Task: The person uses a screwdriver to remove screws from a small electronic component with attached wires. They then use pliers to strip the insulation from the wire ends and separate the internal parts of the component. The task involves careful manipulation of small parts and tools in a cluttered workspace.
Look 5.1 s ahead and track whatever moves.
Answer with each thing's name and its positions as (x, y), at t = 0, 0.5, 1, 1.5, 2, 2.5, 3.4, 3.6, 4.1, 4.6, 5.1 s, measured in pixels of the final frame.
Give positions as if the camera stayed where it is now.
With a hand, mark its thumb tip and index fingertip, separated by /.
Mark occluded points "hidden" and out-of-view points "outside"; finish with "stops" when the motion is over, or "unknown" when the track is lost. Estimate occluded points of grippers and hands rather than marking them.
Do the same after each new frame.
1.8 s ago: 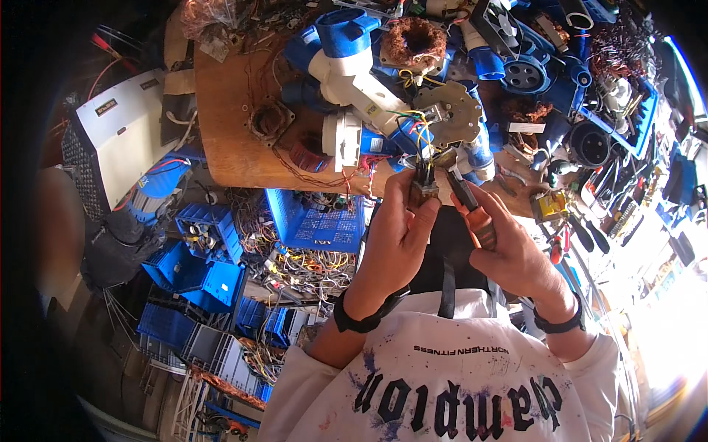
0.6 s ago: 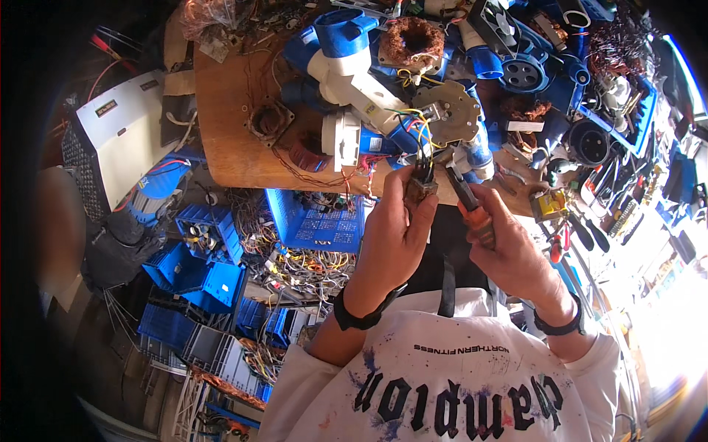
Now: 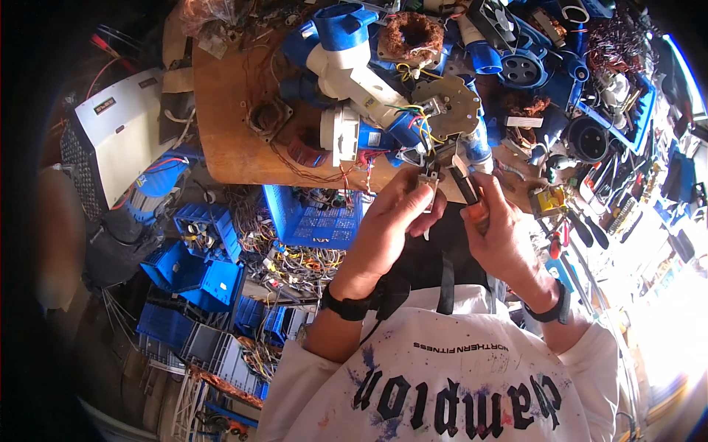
orange-handled cutting pliers: (471, 201) (476, 203) (481, 199) (470, 189) (463, 184) (465, 182) (485, 175) (515, 179) (470, 210) (469, 207) (479, 204)
small electronic component with colored wires: (427, 183) (409, 181) (417, 178) (423, 182) (420, 176) (416, 176) (425, 179) (418, 181) (418, 190) (419, 190) (411, 188)
left hand: (426, 185)/(437, 180) (422, 186)/(404, 162) (425, 185)/(420, 159) (434, 186)/(416, 160) (425, 181)/(418, 162) (424, 185)/(416, 169) (416, 182)/(436, 175) (414, 186)/(423, 171) (432, 200)/(409, 176) (432, 201)/(408, 179) (426, 200)/(401, 175)
right hand: (470, 217)/(473, 178) (460, 231)/(466, 182) (472, 228)/(473, 203) (461, 203)/(453, 192) (448, 201)/(446, 191) (452, 196)/(452, 187) (509, 249)/(460, 160) (520, 259)/(492, 156) (484, 264)/(468, 187) (478, 259)/(467, 186) (486, 258)/(475, 181)

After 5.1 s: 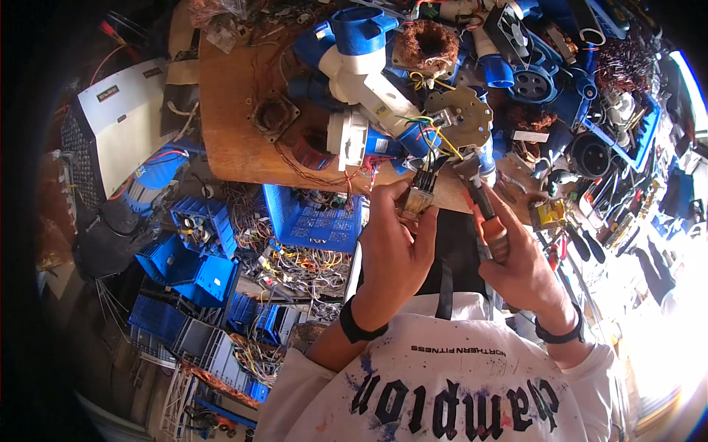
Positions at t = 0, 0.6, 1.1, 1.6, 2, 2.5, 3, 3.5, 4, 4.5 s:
orange-handled cutting pliers: (485, 217) (475, 222) (476, 223) (475, 227) (468, 225) (467, 226) (469, 229) (465, 227) (475, 215) (478, 210)
left hand: (433, 211)/(409, 184) (432, 211)/(409, 184) (432, 211)/(416, 186) (400, 196)/(442, 207) (413, 204)/(441, 221) (409, 200)/(436, 222) (410, 201)/(438, 220) (411, 197)/(437, 222) (399, 189)/(431, 218) (389, 188)/(436, 192)
right hand: (488, 270)/(481, 194) (481, 275)/(474, 204) (482, 270)/(477, 201) (483, 275)/(475, 204) (480, 273)/(469, 205) (471, 274)/(462, 208) (468, 267)/(464, 208) (454, 238)/(459, 210) (467, 243)/(471, 197) (466, 225)/(461, 213)

